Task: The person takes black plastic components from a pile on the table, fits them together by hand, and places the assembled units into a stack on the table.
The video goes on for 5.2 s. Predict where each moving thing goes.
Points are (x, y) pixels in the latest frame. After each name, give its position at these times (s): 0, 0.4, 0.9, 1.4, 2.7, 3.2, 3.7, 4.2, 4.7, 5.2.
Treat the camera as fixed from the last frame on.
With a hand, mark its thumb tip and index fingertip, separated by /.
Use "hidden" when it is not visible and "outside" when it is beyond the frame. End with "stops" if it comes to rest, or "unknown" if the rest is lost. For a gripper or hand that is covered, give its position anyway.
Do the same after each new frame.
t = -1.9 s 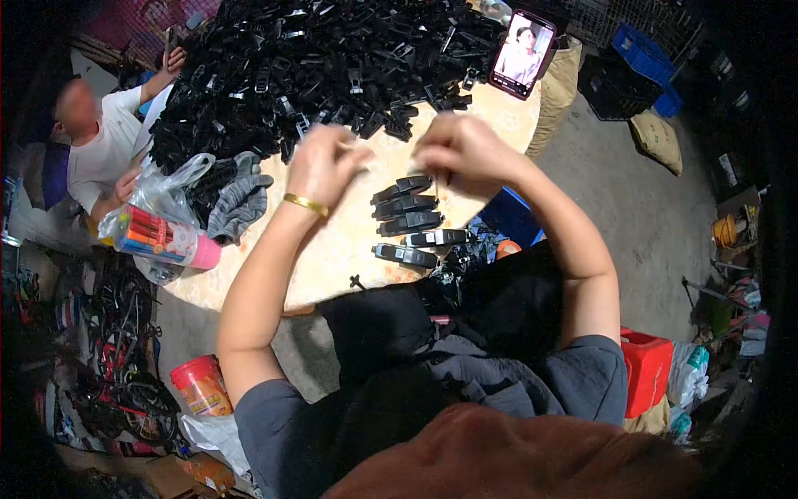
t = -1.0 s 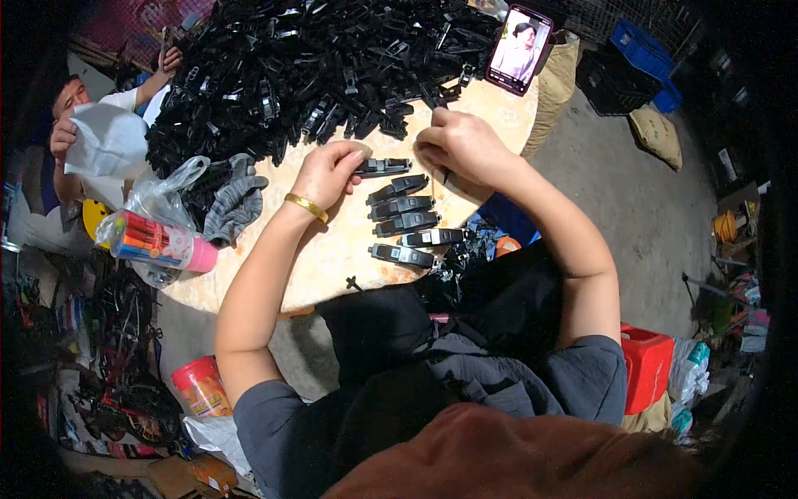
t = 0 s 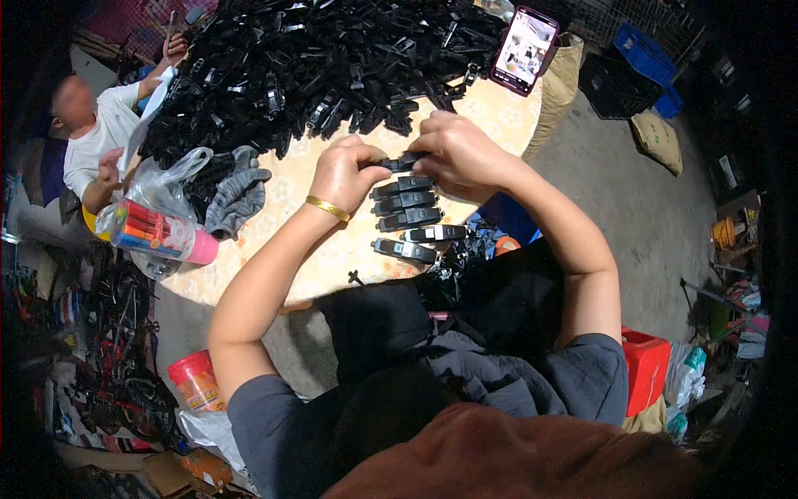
black plastic buckle assembly: (391, 163) (415, 232) stops
black plastic buckle assembly: hidden hidden (330, 117) (373, 157) (392, 170) (411, 187) stops
black plastic buckle assembly: hidden hidden hidden hidden hidden (384, 149) (372, 136) (395, 165) (394, 164) (407, 200)
small black plastic clip: hidden hidden hidden (414, 160) (397, 168) hidden hidden hidden hidden hidden
small black plastic clip: hidden hidden hidden hidden hidden hidden (443, 136) (433, 136) (411, 157) hidden
left hand: (384, 174)/(380, 163) (387, 176)/(384, 167) (322, 132)/(315, 123) (370, 170)/(375, 141) (385, 183)/(379, 170) (371, 149)/(385, 127) (368, 128)/(358, 99) (384, 173)/(385, 157) (382, 176)/(377, 165) (376, 139)/(371, 117)
right hand: (417, 172)/(409, 153) (407, 155)/(405, 147) (416, 124)/(415, 115) (423, 152)/(419, 145) (406, 174)/(402, 160) (400, 158)/(386, 137) (442, 150)/(429, 132) (434, 145)/(429, 129) (421, 167)/(414, 148) (403, 136)/(398, 121)

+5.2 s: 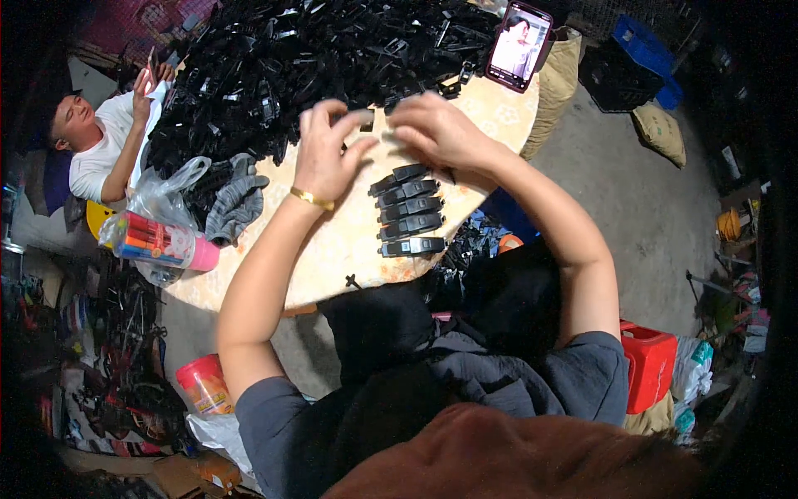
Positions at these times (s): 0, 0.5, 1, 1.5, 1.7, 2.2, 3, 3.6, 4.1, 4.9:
black plastic buckle assembly: hidden (350, 120) (366, 158) (381, 172) (390, 175) (413, 243) stops
black plastic buckle assembly: hidden hidden hidden hidden hidden hidden (364, 171) (367, 172) (373, 163) (388, 205)
small black plastic clip: hidden hidden (418, 177) (408, 163) hidden hidden hidden hidden hidden hidden
left hand: (370, 142)/(365, 119) (351, 138)/(346, 119) (356, 164)/(380, 142) (379, 185)/(371, 171) (382, 185)/(375, 170) (318, 118)/(307, 104) (366, 167)/(369, 148) (359, 177)/(362, 161) (371, 176)/(361, 163) (359, 160)/(350, 141)
right hand: (397, 137)/(392, 122) (406, 126)/(395, 106) (427, 186)/(414, 171) (422, 173)/(417, 155) (419, 177)/(409, 159) (375, 134)/(366, 118) (424, 140)/(409, 138) (406, 137)/(412, 126) (402, 142)/(396, 122) (402, 203)/(395, 188)

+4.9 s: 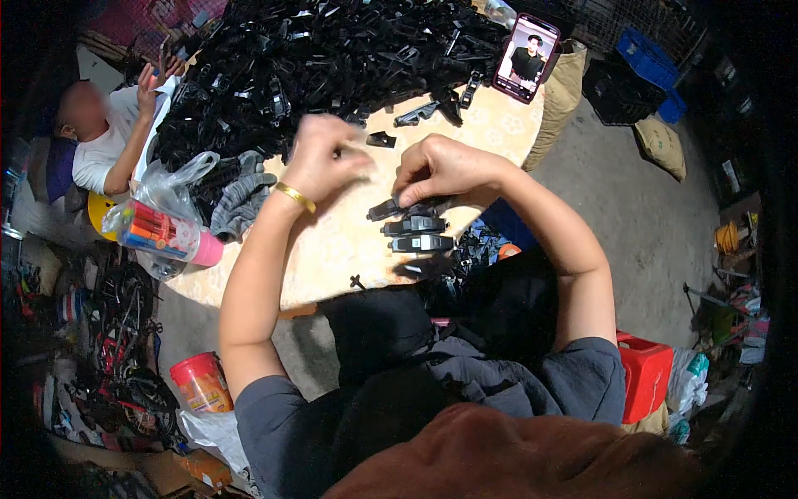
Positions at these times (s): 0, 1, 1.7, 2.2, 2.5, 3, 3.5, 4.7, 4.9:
black plastic buckle assembly: (399, 206) (422, 230) stops
black plastic buckle assembly: hidden hidden (379, 170) (398, 181) (396, 183) (421, 209) stops
small black plastic clip: (382, 140) (389, 180) (434, 169) (414, 176) hidden hidden hidden hidden hidden
small black plastic clip: hidden hidden hidden hidden hidden hidden hidden (452, 162) (429, 168)
left hand: (368, 162)/(359, 144) (340, 140)/(337, 125) (385, 178)/(387, 160) (389, 190)/(387, 173) (395, 197)/(381, 186) (410, 198)/(409, 188) (381, 169)/(385, 142) (405, 187)/(407, 161) (403, 190)/(401, 167)
right hand: (408, 206)/(402, 192) (399, 193)/(385, 172) (438, 179)/(427, 163) (423, 189)/(421, 172) (412, 191)/(409, 177) (441, 101)/(450, 78) (420, 141)/(401, 118) (455, 173)/(454, 155) (435, 180)/(429, 161)

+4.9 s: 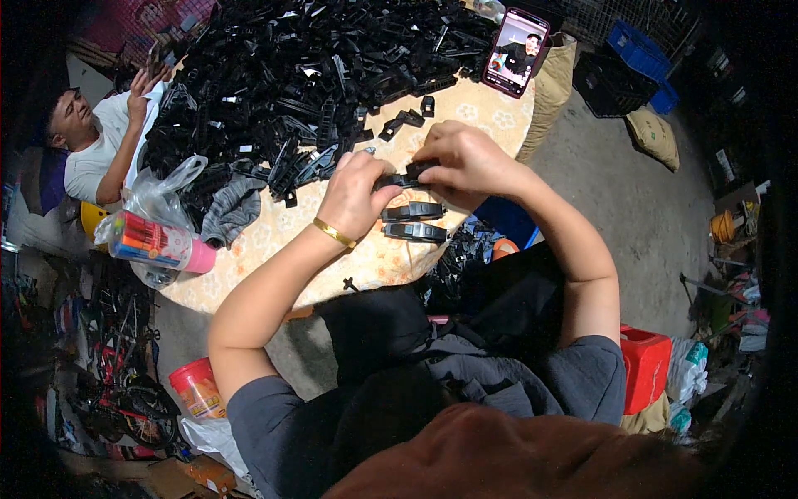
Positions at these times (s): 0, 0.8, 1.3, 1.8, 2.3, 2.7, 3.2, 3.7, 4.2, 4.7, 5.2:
black plastic buckle assembly: hidden hidden (353, 141) (391, 172) (389, 171) (390, 170) (388, 170) (387, 170) (392, 174) (410, 203) (410, 203)
small black plastic clip: hidden hidden (408, 138) (428, 147) (426, 140) (404, 149) (393, 154) (411, 162) hidden hidden hidden
small black plastic clip: hidden hidden (393, 141) (393, 141) (393, 141) (393, 141) (393, 141) (393, 141) (393, 141) (394, 141) (413, 154)
left hand: (394, 190)/(391, 167) (381, 179)/(364, 159) (362, 156)/(355, 122) (384, 179)/(367, 168) (378, 184)/(372, 170) (392, 168)/(383, 145) (381, 158)/(380, 154) (377, 181)/(370, 168) (387, 185)/(378, 177) (340, 146)/(328, 127) (374, 176)/(369, 168)
right hand: (426, 178)/(420, 160) (411, 160)/(412, 152) (418, 134)/(407, 123) (418, 129)/(440, 132) (427, 147)/(422, 132) (399, 150)/(388, 133) (394, 170)/(387, 145) (423, 168)/(417, 152) (409, 176)/(404, 160) (396, 148)/(392, 135) (417, 159)/(420, 147)

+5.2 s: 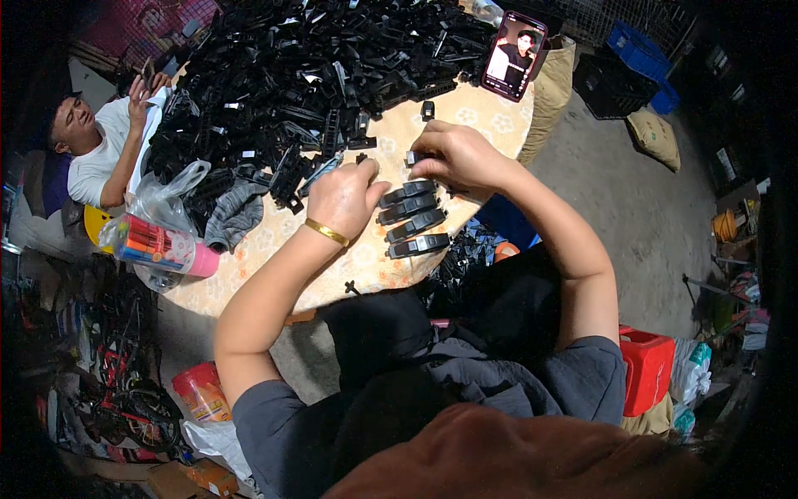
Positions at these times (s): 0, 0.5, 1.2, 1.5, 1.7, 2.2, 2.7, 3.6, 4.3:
black plastic buckle assembly: hidden (366, 175) (383, 184) (398, 198) stops
black plastic buckle assembly: hidden hidden hidden hidden hidden (352, 134) (375, 165) (374, 175) (383, 200)
small black plastic clip: (413, 158) (404, 188) hidden hidden hidden hidden hidden hidden hidden
small black plastic clip: (428, 111) (428, 111) (428, 111) (426, 111) (426, 115) (407, 139) (397, 156) (402, 163) hidden
left hand: (375, 181)/(369, 173) (362, 179)/(360, 165) (384, 194)/(375, 183) (344, 144)/(327, 117) (334, 143)/(322, 118) (344, 149)/(339, 138) (380, 182)/(383, 166) (371, 183)/(365, 171) (322, 186)/(304, 171)
right hand: (417, 163)/(420, 151) (414, 196)/(404, 178) (402, 191)/(401, 176) (414, 114)/(420, 99) (415, 119)/(420, 109) (410, 150)/(395, 128) (402, 157)/(388, 135) (413, 175)/(411, 158) (366, 151)/(367, 136)

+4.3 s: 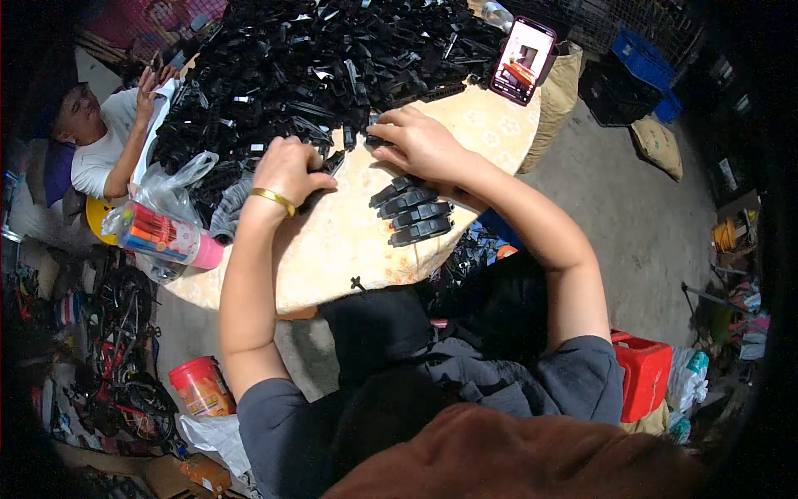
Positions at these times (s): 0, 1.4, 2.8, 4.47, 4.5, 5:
black plastic buckle assembly: (324, 172) (388, 164) (397, 200) stops
black plastic buckle assembly: hidden hidden (346, 153) (383, 173) (383, 173) (396, 196)
small black plastic clip: hidden hidden (406, 144) (391, 170) (391, 171) hidden
left hand: (329, 182)/(312, 166) (377, 177)/(368, 165) (336, 151)/(327, 148) (379, 185)/(371, 172) (378, 186)/(371, 171) (316, 201)/(304, 149)
right hand: (375, 149)/(376, 134) (421, 167)/(413, 151) (409, 158)/(392, 132) (403, 181)/(395, 166) (401, 183)/(394, 167) (387, 191)/(382, 171)

